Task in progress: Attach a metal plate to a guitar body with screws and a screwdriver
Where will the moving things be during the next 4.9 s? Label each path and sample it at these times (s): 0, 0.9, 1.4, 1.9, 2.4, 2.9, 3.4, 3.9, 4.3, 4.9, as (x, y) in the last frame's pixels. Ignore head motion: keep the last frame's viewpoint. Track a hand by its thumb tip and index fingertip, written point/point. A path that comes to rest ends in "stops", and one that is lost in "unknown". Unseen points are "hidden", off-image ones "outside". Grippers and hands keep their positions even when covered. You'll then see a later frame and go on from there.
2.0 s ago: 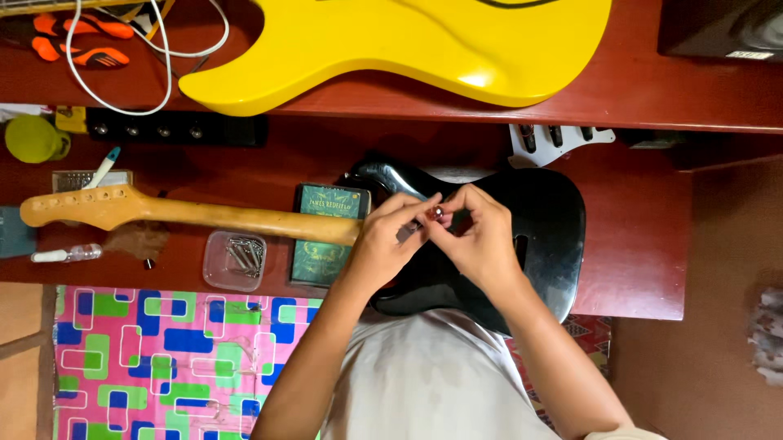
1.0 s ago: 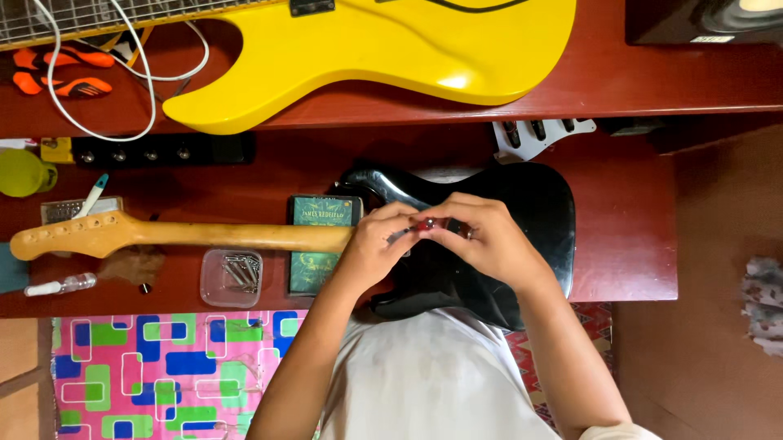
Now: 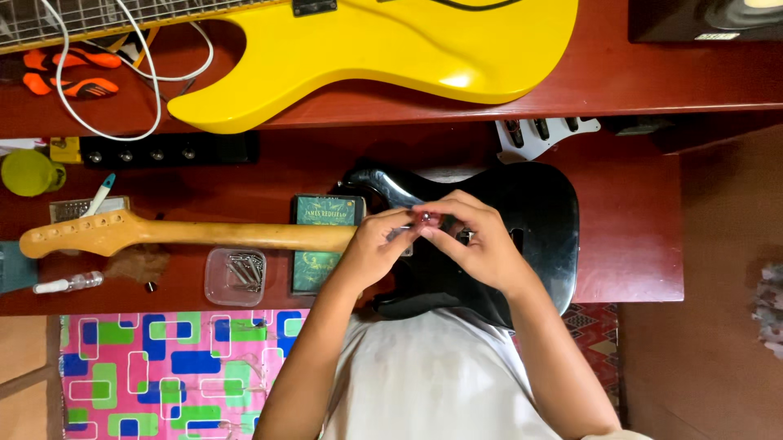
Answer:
red-handled screwdriver: (425, 219) (435, 217) (438, 215) (431, 218) (437, 214) (305, 267) (185, 292) (184, 298) (186, 291) (280, 290)
left hand: (421, 228)/(436, 222) (435, 238)/(437, 211) (433, 227)/(439, 209) (429, 228)/(437, 221) (429, 224)/(443, 201) (298, 284)/(310, 267) (188, 305)/(188, 297) (189, 314)/(191, 306) (192, 303)/(195, 302) (298, 303)/(303, 299)
right hand: (420, 232)/(416, 209) (416, 217)/(449, 220) (417, 217)/(448, 217) (421, 223)/(443, 220) (428, 223)/(442, 213) (357, 272)/(361, 265) (242, 293)/(243, 284) (253, 282)/(256, 278) (215, 288)/(226, 282) (307, 310)/(311, 299)

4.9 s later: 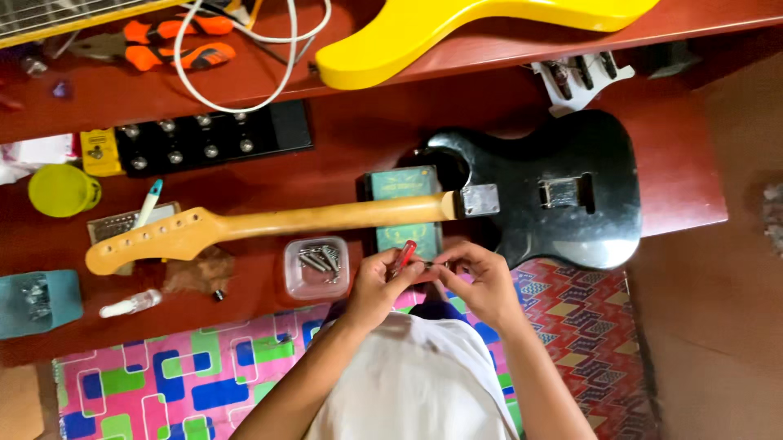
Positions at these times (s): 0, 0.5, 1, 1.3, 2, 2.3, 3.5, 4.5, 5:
red-handled screwdriver: (404, 257) (468, 196) (465, 195) (467, 194) (454, 196) (480, 198) (559, 191) (552, 194) (550, 194)
long silver screw: (431, 264) (514, 194) (495, 196) (499, 195) (488, 206) (492, 204) (478, 212) stops
left hand: (427, 265)/(429, 261) (484, 219)/(478, 177) (482, 216)/(477, 183) (483, 218)/(477, 184) (468, 217)/(465, 183) (474, 206)/(478, 184) (478, 212)/(481, 206) (479, 211)/(483, 209) (479, 209)/(482, 212)
right hand: (435, 271)/(438, 259) (517, 198)/(513, 190) (493, 202)/(489, 197) (499, 198)/(494, 194) (483, 213)/(481, 207) (502, 214)/(499, 190) (550, 187)/(539, 193) (545, 191)/(537, 197) (541, 190)/(537, 195)

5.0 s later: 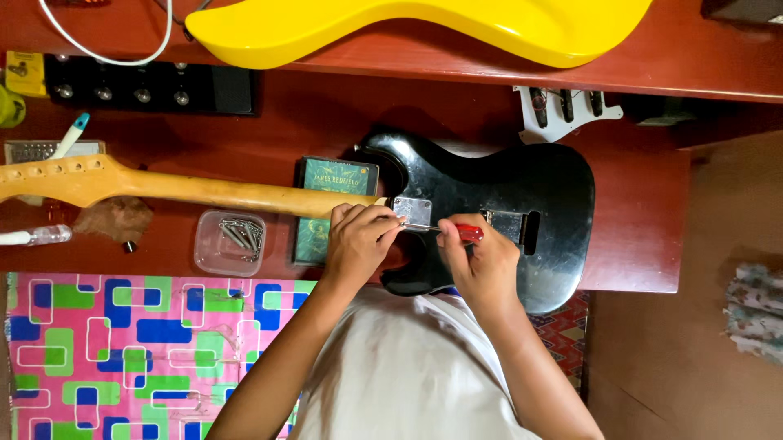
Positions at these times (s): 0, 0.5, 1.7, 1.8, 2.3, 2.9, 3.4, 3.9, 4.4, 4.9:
red-handled screwdriver: (455, 231) (455, 222) (438, 221) (440, 221) (453, 219) (447, 230) (449, 226) (443, 233) (433, 236) (440, 234)
left hand: (400, 224)/(401, 228) (400, 222)/(401, 228) (460, 219)/(470, 211) (453, 217)/(461, 212) (465, 225)/(472, 213) (401, 231)/(402, 230) (399, 231)/(399, 230) (400, 231)/(403, 228) stops
right hand: (445, 225)/(442, 228) (438, 213)/(445, 220) (438, 222)/(437, 224) (436, 226)/(439, 226) (448, 227)/(449, 232) (439, 234)/(433, 228) (425, 229)/(452, 233) (446, 236)/(449, 231) (446, 235)/(487, 244) (454, 247)/(455, 235)

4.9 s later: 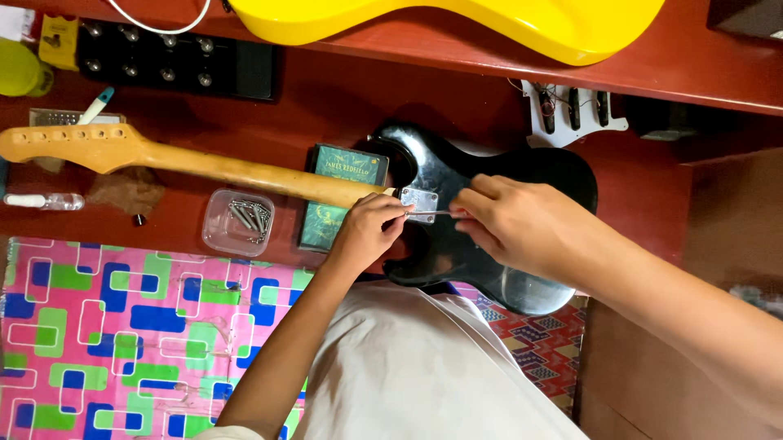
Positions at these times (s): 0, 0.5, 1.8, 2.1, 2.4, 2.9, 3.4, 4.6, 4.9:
red-handled screwdriver: (450, 213) (445, 206) (424, 207) (442, 204) (451, 206) (443, 205) (447, 205) (435, 205) (434, 200)
left hand: (405, 216)/(413, 211) (408, 216)/(411, 214) (399, 218)/(408, 214) (381, 201)/(397, 181) (457, 211)/(459, 200) (458, 213)/(460, 196) (456, 207)/(465, 188) (444, 208)/(455, 193) (448, 210)/(454, 189)
right hand: (463, 227)/(465, 215) (449, 207)/(458, 191) (434, 205)/(443, 197) (447, 210)/(442, 200) (438, 206)/(457, 208) (431, 203)/(454, 208) (428, 213)/(436, 185) (424, 206)/(444, 214) (417, 207)/(440, 209)

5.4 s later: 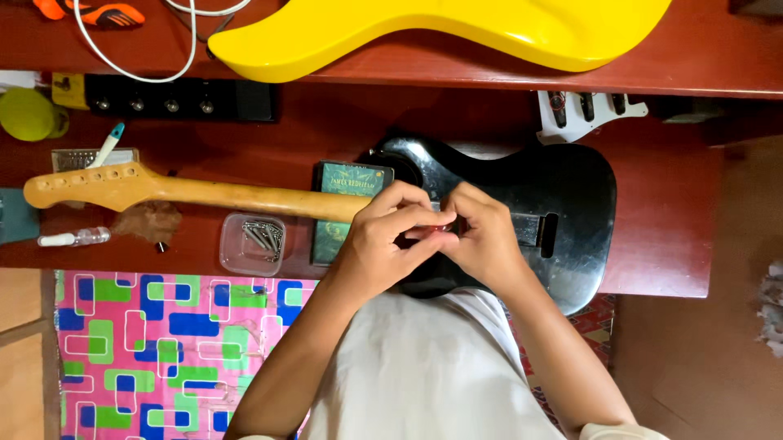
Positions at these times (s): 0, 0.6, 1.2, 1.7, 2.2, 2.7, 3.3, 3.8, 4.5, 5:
left hand: (444, 232)/(450, 219) (436, 222)/(451, 209) (435, 217)/(445, 205) (440, 227)/(450, 220) (437, 236)/(445, 225) (434, 236)/(438, 219) (452, 238)/(461, 228) (435, 226)/(444, 211) stops
right hand: (421, 229)/(443, 225) (420, 234)/(433, 214) (434, 222)/(434, 212) (429, 231)/(436, 227) (424, 237)/(430, 230) (422, 233)/(427, 219) (436, 229)/(459, 233) (423, 229)/(439, 224) (436, 229)/(436, 214) (435, 221)/(435, 196)

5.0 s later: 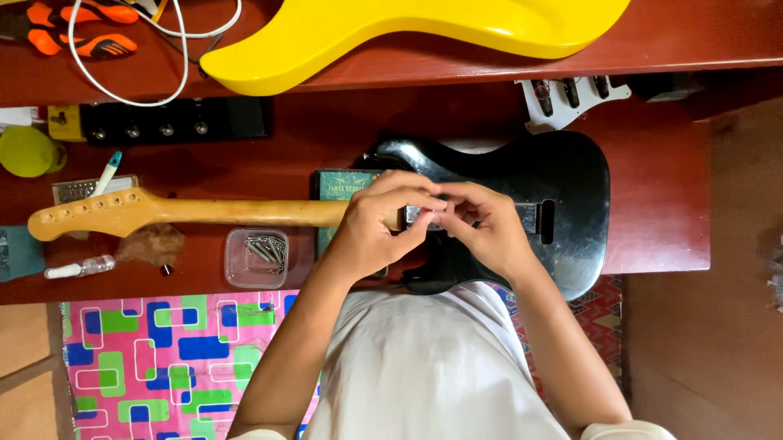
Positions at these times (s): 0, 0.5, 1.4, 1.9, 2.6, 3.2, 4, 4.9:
red-handled screwdriver: (438, 213) (433, 223) (437, 217) (433, 222) (431, 229) (383, 265) (503, 228) (472, 226)
left hand: (436, 215)/(443, 205) (439, 230)/(436, 219) (439, 219)/(444, 206) (447, 228)/(454, 208) (429, 239)/(424, 199) (383, 273)/(385, 248) (414, 233)/(414, 204) (487, 232)/(494, 216)
right hand: (434, 216)/(432, 192) (419, 232)/(429, 221) (420, 220)/(441, 217) (427, 222)/(434, 227) (412, 236)/(435, 232) (374, 285)/(379, 274) (493, 224)/(490, 223) (464, 232)/(468, 240)

